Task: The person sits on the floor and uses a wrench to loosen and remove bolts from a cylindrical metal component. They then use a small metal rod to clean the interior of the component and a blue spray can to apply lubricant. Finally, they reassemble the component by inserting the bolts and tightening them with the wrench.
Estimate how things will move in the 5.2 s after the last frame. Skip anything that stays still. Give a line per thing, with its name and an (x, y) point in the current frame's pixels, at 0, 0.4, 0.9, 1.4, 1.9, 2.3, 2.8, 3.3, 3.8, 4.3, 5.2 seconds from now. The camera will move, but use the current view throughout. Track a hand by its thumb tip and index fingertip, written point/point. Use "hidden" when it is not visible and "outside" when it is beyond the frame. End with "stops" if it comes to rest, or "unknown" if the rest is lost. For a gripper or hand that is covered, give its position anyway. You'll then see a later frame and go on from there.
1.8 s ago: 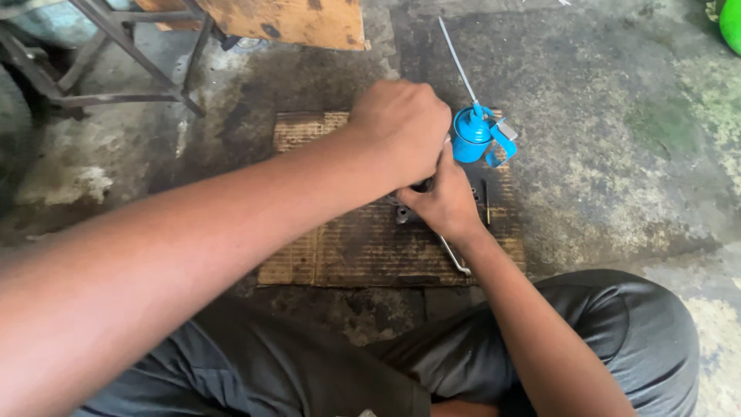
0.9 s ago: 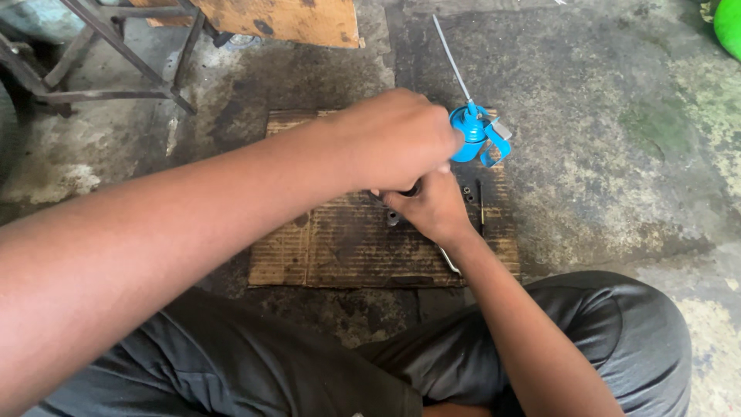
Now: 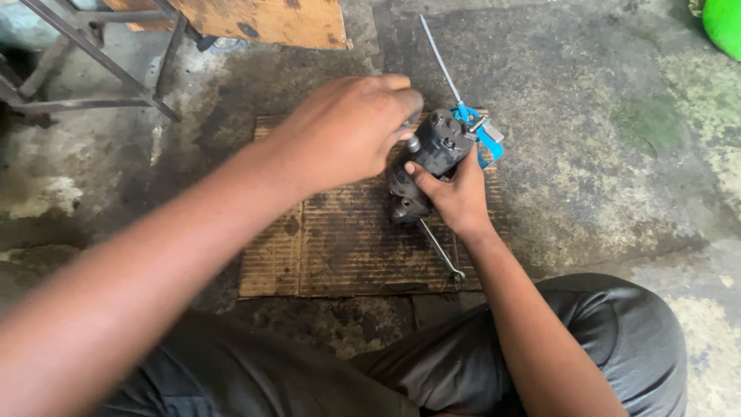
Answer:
dark cylindrical starter motor: (428, 162) (413, 177) (399, 180) (404, 178) (406, 181) (406, 181) (410, 187) (404, 177) (395, 178) (396, 203) (390, 181)
metal socket wrench: (411, 138) (408, 147) (388, 159) (391, 164) hidden hidden hidden (393, 164) hidden hidden (385, 170)
left hand: (399, 134)/(401, 121) (404, 135)/(405, 119) (383, 146)/(389, 122) (390, 151)/(394, 125) (400, 155)/(399, 137) (388, 149)/(389, 138) (419, 129)/(387, 139) (388, 152)/(395, 132) (400, 149)/(377, 130) (393, 150)/(385, 136) (381, 153)/(385, 139)
right hand: (409, 167)/(443, 135) (387, 189)/(417, 145) (370, 204)/(414, 154) (378, 198)/(417, 152) (380, 202)/(428, 149) (379, 200)/(419, 155) (378, 199)/(423, 151) (373, 199)/(419, 155) (367, 200)/(408, 158) (372, 201)/(404, 151) (368, 200)/(408, 156)

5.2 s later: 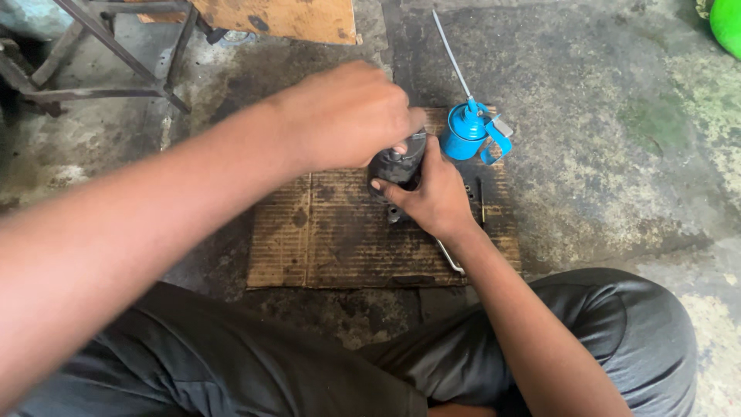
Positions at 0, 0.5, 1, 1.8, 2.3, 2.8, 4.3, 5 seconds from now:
dark cylindrical starter motor: (398, 168) (402, 177) (409, 164) (405, 162) (404, 164) (410, 181) (404, 175) (391, 176)
left hand: (392, 137)/(396, 124) (406, 132)/(386, 126) (395, 146)/(412, 110) (406, 139)/(399, 116) (392, 138)/(379, 128) (407, 136)/(393, 130) (385, 141)/(386, 118) (368, 153)/(362, 144)

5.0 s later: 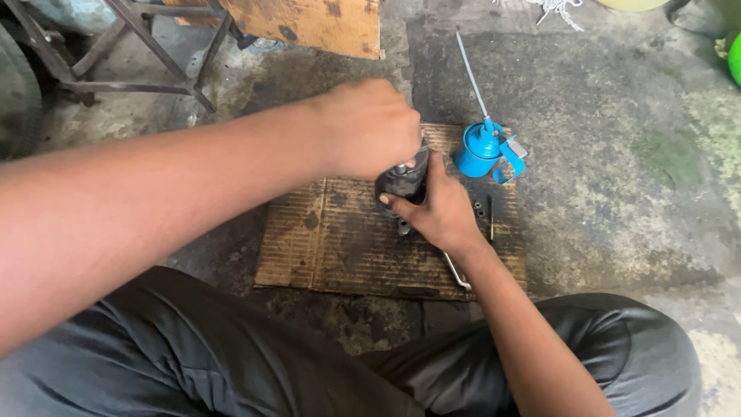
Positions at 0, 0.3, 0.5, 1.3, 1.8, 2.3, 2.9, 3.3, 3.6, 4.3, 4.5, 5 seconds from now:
left hand: (384, 159)/(378, 150) (385, 158)/(377, 158) (399, 168)/(401, 119) (406, 154)/(411, 132) (394, 145)/(404, 132) (410, 154)/(391, 140) (394, 162)/(399, 141) (386, 160)/(375, 145) (397, 161)/(380, 143) (379, 166)/(370, 156) (391, 146)/(366, 146) (387, 179)/(409, 143)

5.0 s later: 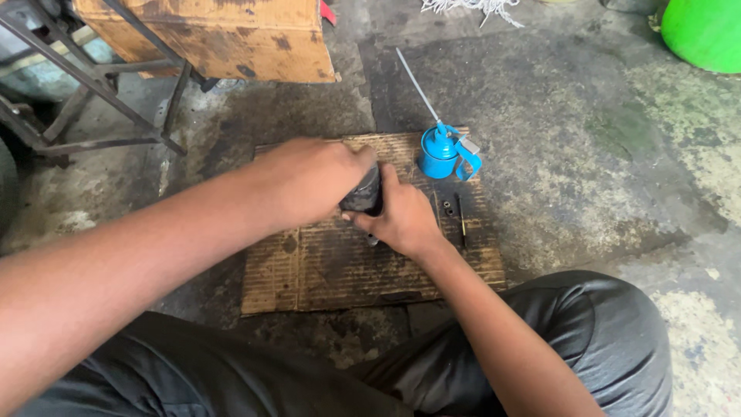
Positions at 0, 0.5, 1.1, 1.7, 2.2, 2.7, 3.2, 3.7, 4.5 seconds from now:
dark cylindrical starter motor: (365, 197) (369, 195) (355, 193) (363, 192) (365, 182) (370, 185) (376, 192) (378, 189) (386, 186)
metal socket wrench: (351, 185) (355, 189) (320, 129) (344, 144) (398, 154) (383, 160) (386, 166) (387, 168) (366, 170)
left hand: (339, 199)/(355, 162) (354, 182)/(327, 184) (317, 138)/(333, 155) (333, 138)/(351, 154) (314, 136)/(345, 147) (333, 137)/(351, 148) (341, 141)/(353, 150) (350, 144)/(358, 149) (365, 145)/(368, 146)
right hand: (347, 217)/(380, 172) (351, 218)/(382, 175) (348, 227)/(365, 179) (361, 146)/(342, 133) (384, 169)/(389, 156) (373, 170)/(391, 169) (373, 182)/(391, 175) (368, 176)/(378, 160) (374, 177)/(361, 158)

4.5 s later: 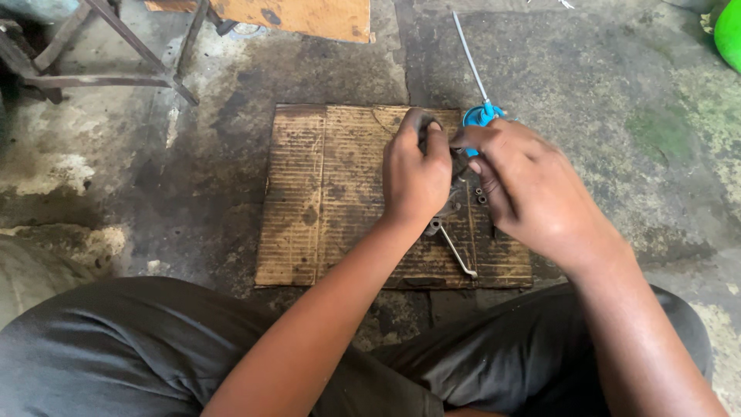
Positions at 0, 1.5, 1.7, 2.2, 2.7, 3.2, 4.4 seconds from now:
dark cylindrical starter motor: (452, 174) (453, 174) (453, 181) (445, 185) (444, 189) (449, 181) (449, 182)
metal socket wrench: (468, 156) (475, 161) (494, 163) (470, 171) (485, 155) (468, 156) (471, 164)
right hand: (472, 165)/(469, 141) (474, 136)/(485, 122) (480, 148)/(481, 113) (471, 157)/(483, 148) (459, 160)/(486, 140) (481, 151)/(466, 137) (480, 156)/(487, 127)

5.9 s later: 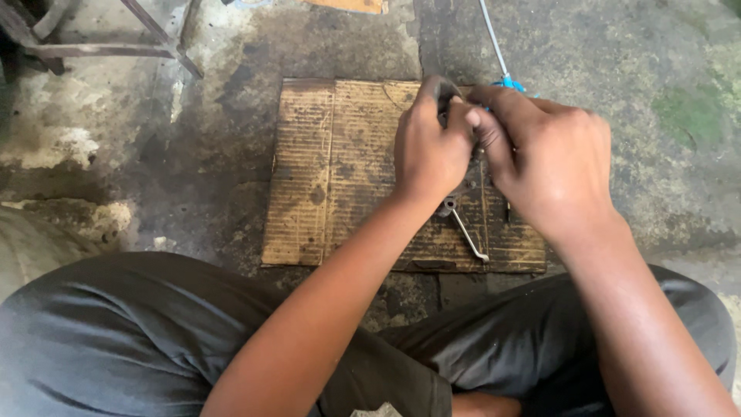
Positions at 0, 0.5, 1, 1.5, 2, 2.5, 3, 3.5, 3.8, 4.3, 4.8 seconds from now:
metal socket wrench: (479, 146) (482, 143) (494, 135) (486, 126) (509, 131) (486, 139) (485, 141) (488, 146) (515, 143) (525, 205) (533, 259)
left hand: (460, 103)/(455, 102) (459, 98)/(454, 101) (458, 100)/(455, 99) (462, 99)/(457, 101) (461, 100)/(457, 104) (460, 99)/(456, 101) (460, 100)/(456, 102) (460, 99)/(455, 101) (457, 100)/(454, 100) (453, 94)/(452, 99) (473, 85)/(471, 101)
right hand: (483, 123)/(479, 95) (482, 125)/(479, 96) (480, 130)/(499, 100) (474, 124)/(487, 96) (482, 136)/(501, 106) (495, 120)/(494, 98) (486, 119)/(500, 101) (485, 123)/(503, 101) (543, 134)/(534, 96) (487, 154)/(504, 143) (488, 169)/(489, 156)

